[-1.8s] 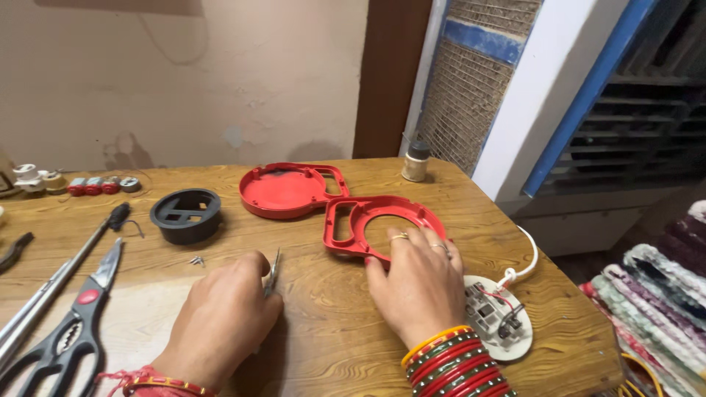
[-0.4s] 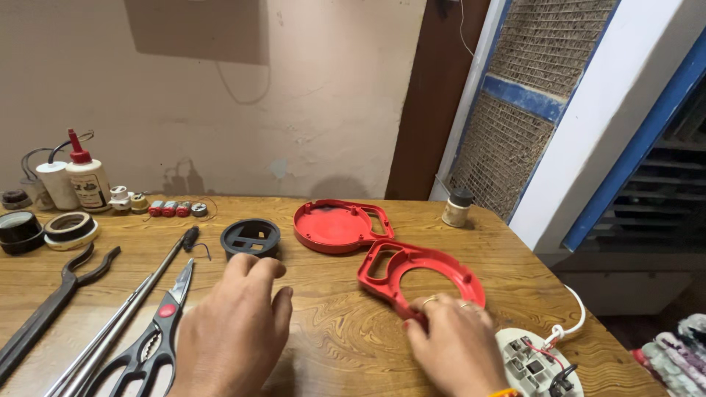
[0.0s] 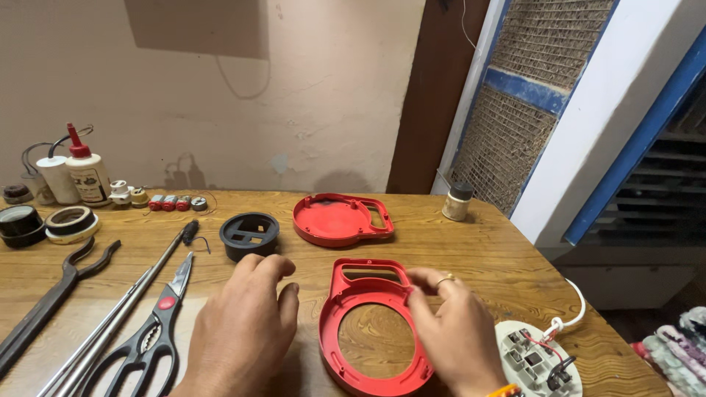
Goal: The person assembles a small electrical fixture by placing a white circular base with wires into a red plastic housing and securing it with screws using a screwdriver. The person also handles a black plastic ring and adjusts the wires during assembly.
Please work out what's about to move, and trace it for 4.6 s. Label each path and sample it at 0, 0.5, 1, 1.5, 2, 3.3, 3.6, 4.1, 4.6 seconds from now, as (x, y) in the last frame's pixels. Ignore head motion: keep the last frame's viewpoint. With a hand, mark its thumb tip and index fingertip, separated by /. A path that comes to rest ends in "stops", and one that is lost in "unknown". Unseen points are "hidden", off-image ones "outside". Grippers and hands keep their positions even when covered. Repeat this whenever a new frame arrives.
red plastic housing with round opening: (373, 329) (375, 339) (379, 346) (380, 349) (388, 342) stops
white circular socket base with cord: (535, 361) (535, 361) (535, 361) (535, 361) (537, 368) (527, 346) (491, 315) (430, 302) (341, 274)
left hand: (295, 286)/(284, 264) (320, 326)/(315, 316) (324, 326)/(316, 318) (328, 294)/(307, 296) (423, 276)/(417, 254) (509, 333)/(484, 293) (466, 294)/(466, 283) (407, 272)/(417, 265) (304, 246)/(319, 242)
right hand: (415, 299)/(415, 282) (415, 303)/(414, 295) (420, 309)/(414, 296) (428, 302)/(429, 286) (601, 298)/(598, 287) (611, 312)/(590, 328) (601, 296)/(565, 304) (573, 311)/(569, 268) (502, 293)/(495, 278)

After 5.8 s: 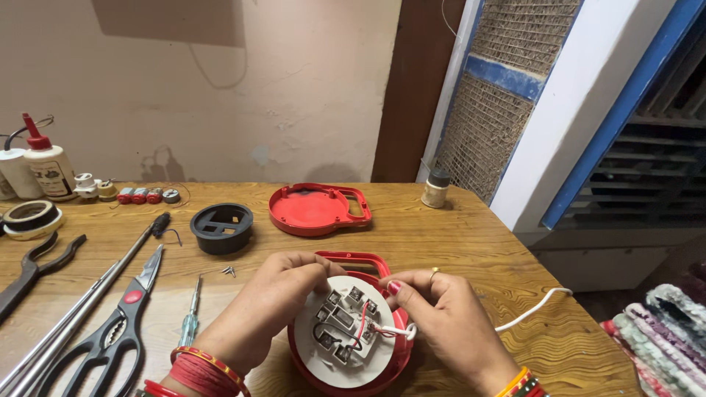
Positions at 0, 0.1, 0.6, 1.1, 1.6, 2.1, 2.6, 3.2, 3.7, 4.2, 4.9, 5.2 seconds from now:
white circular socket base with cord: (345, 331) (346, 332) (346, 336) (360, 318) (357, 309) (353, 318) (354, 325) (355, 329) stops
left hand: (323, 273)/(341, 282) (323, 273)/(340, 284) (329, 276)/(347, 286) (329, 277)/(338, 277) (320, 283)/(329, 287) (310, 296)/(312, 290) (307, 295)/(311, 301) (306, 304)/(309, 300) (310, 309)/(309, 305) (313, 307)/(313, 298) (300, 296)/(300, 297) (302, 315)/(307, 297)
right hand: (395, 287)/(380, 288) (393, 297)/(379, 291) (384, 312)/(368, 301) (401, 289)/(385, 283) (407, 289)/(390, 286) (400, 296)/(393, 286) (394, 302)/(392, 286) (396, 302)/(394, 288) (394, 300)/(391, 285) (395, 302)/(390, 286) (396, 347)/(390, 307) (393, 356)/(392, 305)

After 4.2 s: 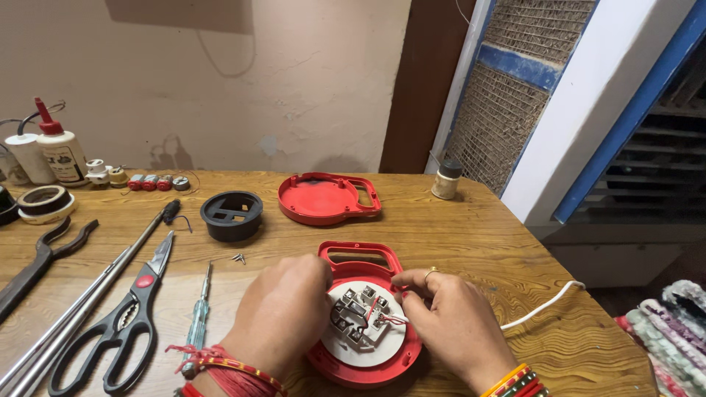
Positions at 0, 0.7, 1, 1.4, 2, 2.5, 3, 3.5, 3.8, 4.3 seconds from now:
left hand: (322, 297)/(321, 288) (308, 285)/(308, 286) (310, 305)/(316, 287) (310, 315)/(310, 306) (308, 306)/(306, 301) (307, 305)/(304, 302) (306, 304)/(305, 303) (309, 308)/(305, 299) stops
right hand: (404, 293)/(399, 277) (404, 338)/(398, 298) (401, 347)/(400, 296) (395, 346)/(394, 300) (389, 344)/(393, 301) (392, 347)/(392, 297) (391, 352)/(394, 298) (391, 337)/(389, 299) (396, 324)/(400, 301) (399, 315)/(405, 305)

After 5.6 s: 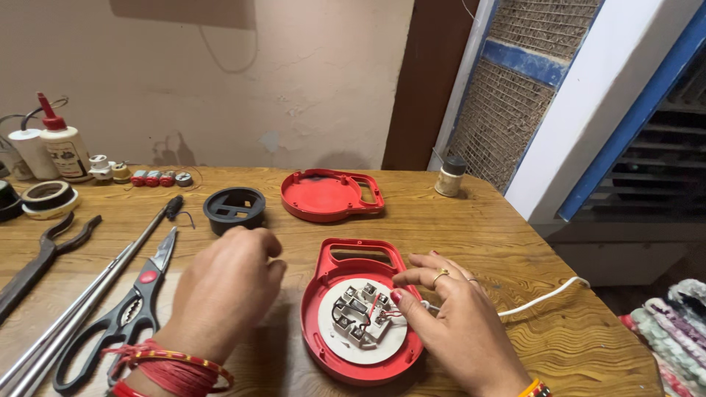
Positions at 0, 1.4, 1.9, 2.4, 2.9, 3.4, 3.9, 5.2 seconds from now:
clear blue tester screwdriver: hidden (281, 267) (295, 248) (281, 255) (294, 280) (303, 279) (308, 281) (308, 282)
left hand: (277, 262)/(273, 247) (278, 256)/(304, 234) (294, 261)/(312, 249) (305, 267)/(314, 254) (313, 291)/(313, 281) (323, 293)/(318, 277) (327, 294)/(322, 279) (332, 293)/(324, 283)
right hand: (404, 298)/(402, 281) (380, 313)/(371, 299) (380, 316)/(371, 300) (381, 317)/(372, 302) (379, 316)/(371, 299) stops

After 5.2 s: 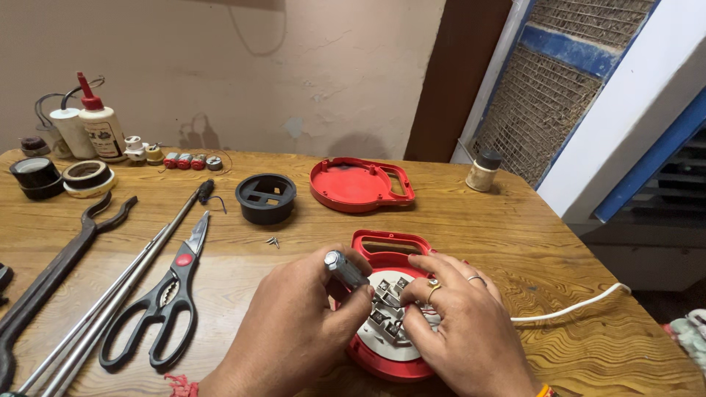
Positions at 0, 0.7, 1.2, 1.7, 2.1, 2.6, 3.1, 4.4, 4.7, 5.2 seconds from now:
clear blue tester screwdriver: (352, 275) (355, 282) (318, 250) (319, 256) (283, 232) (266, 264) (288, 258) (275, 282) stops
left hand: (374, 287)/(365, 276) (373, 293)/(365, 275) (336, 262)/(330, 246) (337, 272)/(335, 273) (302, 243)/(286, 256) (283, 251)/(263, 279) (285, 269)/(246, 277) (367, 325)/(367, 296) (365, 323)/(367, 303) (366, 318)/(365, 309)
right hand: (410, 312)/(405, 296) (414, 314)/(400, 295) (408, 317)/(392, 305) (406, 319)/(393, 308) (408, 319)/(394, 310) (415, 316)/(395, 307) (413, 318)/(393, 307) stops

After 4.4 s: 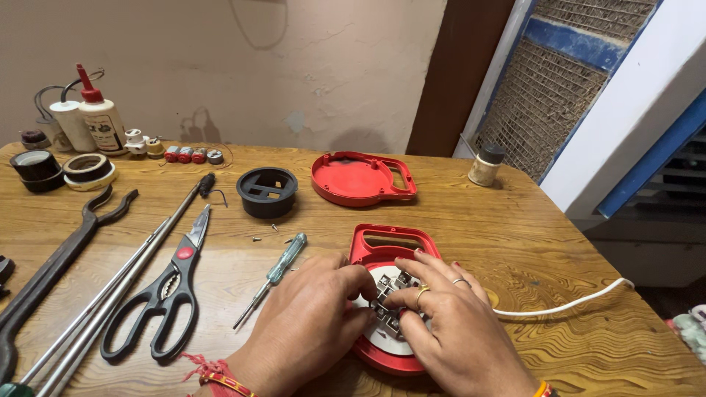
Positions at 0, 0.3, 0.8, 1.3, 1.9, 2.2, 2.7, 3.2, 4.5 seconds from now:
clear blue tester screwdriver: (276, 275) (276, 275) (276, 275) (276, 275) (276, 275) (276, 275) (276, 275) (276, 275) (290, 232)
left hand: (368, 318)/(368, 290) (366, 317)/(368, 296) (366, 311)/(366, 303) (357, 314)/(359, 307) (352, 316)/(371, 304) (352, 314)/(374, 302) (350, 312)/(369, 303) (382, 311)/(396, 295) (290, 256)/(273, 215)
right hand: (410, 315)/(394, 304) (411, 315)/(394, 304) (407, 317)/(390, 303) (442, 294)/(421, 285) (430, 308)/(412, 296) (437, 308)/(418, 303) (433, 311)/(410, 294) (440, 306)/(418, 287) (429, 301)/(422, 285)

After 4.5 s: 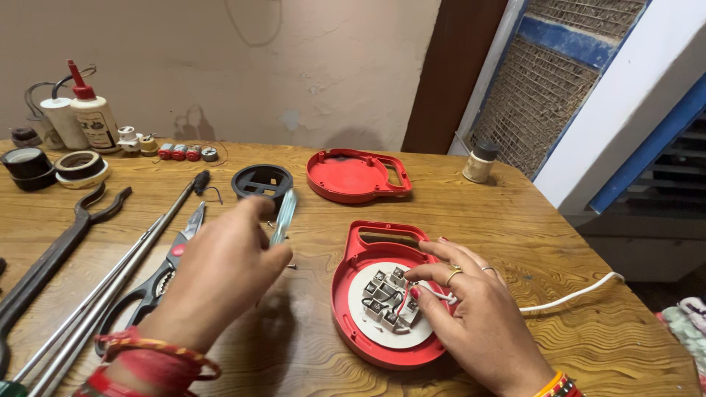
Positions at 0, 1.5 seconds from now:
clear blue tester screwdriver: (280, 226) (347, 271)
left hand: (281, 250)/(263, 210) (366, 286)/(366, 275)
right hand: (420, 292)/(414, 277) (412, 305)/(402, 280)

